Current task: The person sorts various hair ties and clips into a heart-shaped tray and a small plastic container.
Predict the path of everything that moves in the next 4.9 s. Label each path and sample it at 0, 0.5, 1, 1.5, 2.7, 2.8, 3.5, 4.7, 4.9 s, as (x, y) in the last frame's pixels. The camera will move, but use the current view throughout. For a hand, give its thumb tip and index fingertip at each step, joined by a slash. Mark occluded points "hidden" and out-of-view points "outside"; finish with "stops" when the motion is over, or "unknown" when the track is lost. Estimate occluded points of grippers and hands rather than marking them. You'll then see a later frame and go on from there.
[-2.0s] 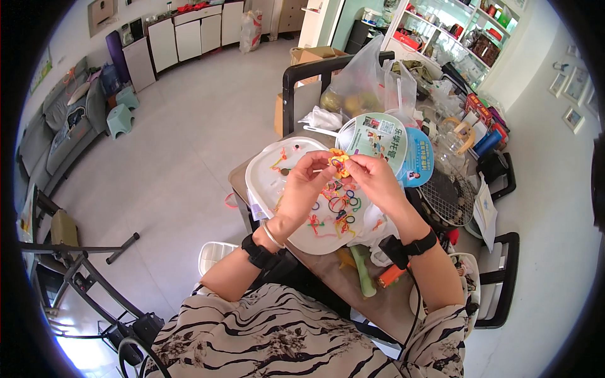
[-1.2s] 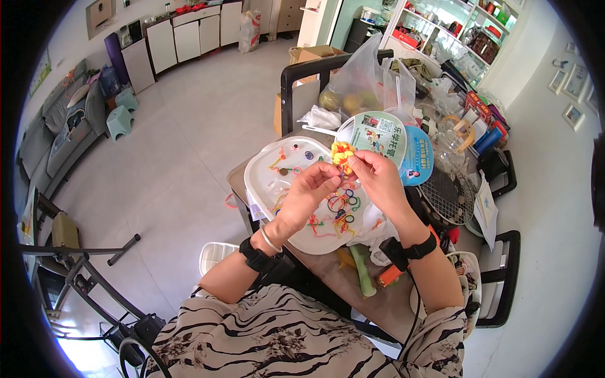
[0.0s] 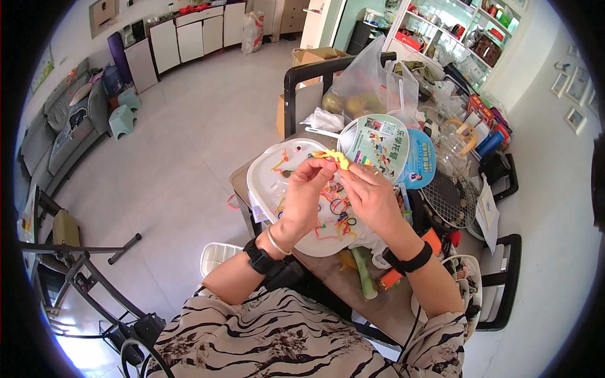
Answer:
yellow crocheted flower hair accessory: (335, 158) (341, 162) (345, 174) (342, 179) (335, 189) (336, 190) (342, 195) (326, 181) (327, 199)
left hand: (330, 167)/(332, 163) (332, 174)/(330, 172) (340, 202)/(336, 191) (324, 212)/(341, 207) (326, 198)/(329, 181) (327, 197)/(330, 181) (331, 199)/(336, 186) (313, 183)/(323, 172) (321, 196)/(330, 189)
right hand: (344, 182)/(343, 171) (351, 180)/(349, 173) (346, 186)/(346, 178) (375, 155)/(348, 161) (348, 178)/(342, 178) (349, 178)/(343, 178) (351, 178)/(343, 184) (329, 197)/(320, 162) (329, 217)/(320, 193)

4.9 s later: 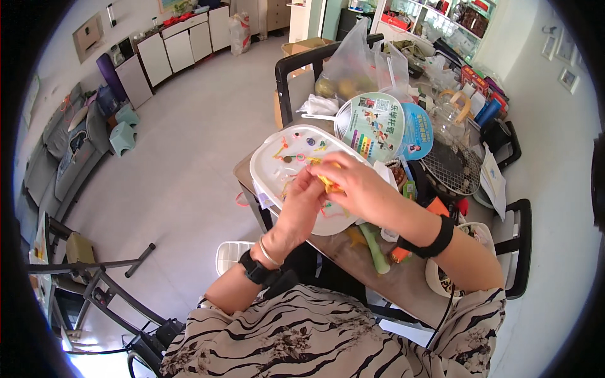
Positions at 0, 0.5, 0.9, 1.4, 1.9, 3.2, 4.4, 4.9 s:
yellow crocheted flower hair accessory: (326, 177) (336, 146) (333, 148) (335, 151) (335, 155) (334, 146) (336, 150) (333, 152)
left hand: (321, 176)/(328, 168) (309, 175)/(312, 168) (274, 167)/(277, 165) (277, 180)/(282, 178) (313, 158)/(315, 158) (325, 143)/(334, 143) (329, 149)/(333, 148) (330, 152)/(335, 149)
right hand: (329, 194)/(317, 171) (338, 154)/(338, 150) (335, 155)/(334, 150) (345, 147)/(347, 146) (333, 143)/(334, 137) (338, 144)/(337, 139) (343, 147)/(343, 143) (341, 149)/(335, 145)

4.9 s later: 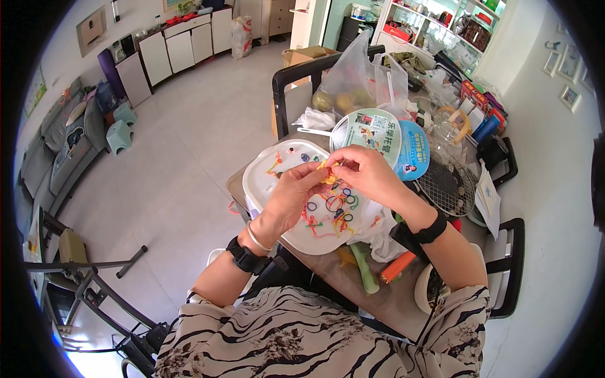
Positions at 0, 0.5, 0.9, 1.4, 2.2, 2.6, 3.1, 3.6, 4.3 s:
left hand: (325, 172)/(330, 169) (327, 172)/(329, 164) (323, 169)/(324, 163) (326, 171)/(327, 163) (319, 170)/(319, 159) (293, 176)/(296, 170) (282, 183)/(285, 179) (310, 216)/(312, 209) (325, 196)/(328, 192)
right hand: (335, 170)/(330, 165) (336, 167)/(334, 163) (334, 167)/(333, 165) (337, 164)/(337, 170) (334, 163)/(333, 168) (343, 157)/(345, 156) (338, 161)/(342, 158) (358, 182)/(357, 181) (350, 185)/(347, 184)

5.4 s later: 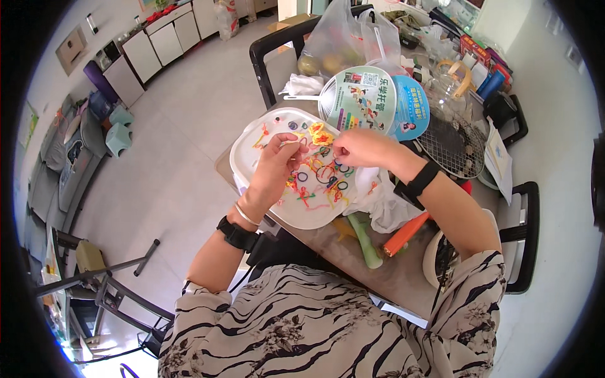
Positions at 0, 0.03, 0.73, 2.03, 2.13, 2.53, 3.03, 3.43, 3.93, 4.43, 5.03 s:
pink hair tie with flower charm: hidden hidden hidden (315, 167) (313, 169) (303, 169) (292, 168) (286, 173) (297, 176) (312, 165) (256, 153)
bunch of small colored hair ties: hidden hidden hidden (297, 172) (296, 170) (297, 169) (298, 168) (293, 173) (303, 181) (309, 182) (253, 168)
dark green hair tie: hidden hidden hidden (350, 164) (344, 158) (317, 223) (317, 223) hidden hidden hidden hidden
left hand: (297, 143)/(296, 139) (296, 145)/(296, 140) (318, 148)/(326, 148) (304, 161)/(309, 157) (302, 160)/(308, 157) (307, 149)/(313, 150) (289, 143)/(299, 150) (281, 147)/(294, 152) (299, 156)/(318, 150) (299, 159)/(315, 155) (255, 146)/(262, 145)
right hand: (345, 159)/(345, 156) (345, 161)/(345, 157) (328, 155)/(330, 151) (355, 160)/(354, 159) (346, 156)/(344, 152) (310, 154)/(307, 150) (322, 204)/(324, 198) (319, 215)/(317, 211) (305, 192)/(308, 183) (323, 155)/(321, 160) (329, 154)/(329, 151)

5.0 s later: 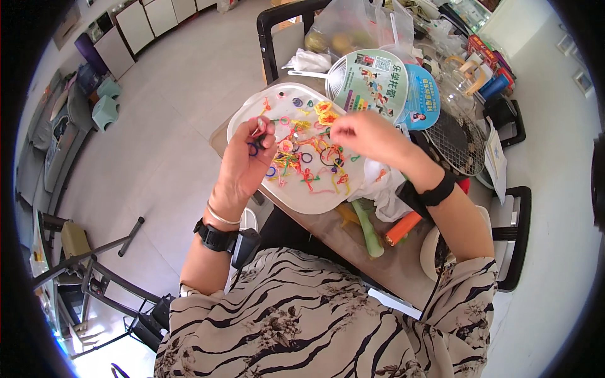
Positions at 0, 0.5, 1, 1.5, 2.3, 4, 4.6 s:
pink hair tie with flower charm: (259, 129) (292, 141) (330, 187) hidden hidden hidden (431, 272)
bunch of small colored hair ties: (254, 146) (280, 164) (317, 198) (329, 189) (327, 185) (408, 245) (423, 253)
thin black hair tie: (330, 156) (330, 156) (331, 155) (335, 154) (335, 160) (352, 174) (352, 174)
left hand: (258, 121)/(266, 121) (280, 140)/(290, 142) (326, 173)/(330, 181) (336, 165)/(346, 168) (334, 165)/(339, 166) (423, 238)/(419, 245) (430, 264)/(421, 269)
right hand: (338, 136)/(337, 133) (358, 154)/(356, 149) (346, 167)/(341, 159) (345, 157)/(345, 153) (345, 154)/(342, 151) (420, 264)/(427, 253) (436, 285)/(440, 279)

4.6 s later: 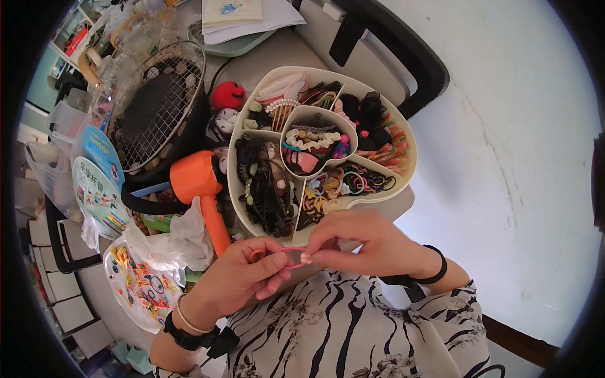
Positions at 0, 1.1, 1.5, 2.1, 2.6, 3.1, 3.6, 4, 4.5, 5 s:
pink hair tie with flower charm: (295, 257) (279, 196) (267, 200) (267, 203) (273, 202) (272, 197) (268, 199) (307, 190) (328, 199) (328, 199)
bunch of small colored hair ties: (258, 257) (235, 213) (225, 219) (227, 226) (233, 221) (231, 216) (227, 218) (263, 213) (272, 223) (307, 217)
left hand: (280, 252)/(287, 260) (261, 192)/(276, 208) (246, 196)/(265, 210) (250, 199)/(262, 212) (254, 198)/(269, 211) (253, 194)/(269, 206) (248, 196)/(265, 207) (291, 190)/(312, 196) (273, 180)/(306, 189) (227, 183)/(281, 172)
right hand: (319, 262)/(311, 255) (355, 189)/(344, 178) (331, 196)/(320, 189) (355, 177)/(343, 168) (351, 175)/(343, 166) (353, 190)/(340, 187) (339, 198)/(330, 195) (356, 172)/(346, 163) (366, 156)/(365, 148) (362, 168)/(357, 159)

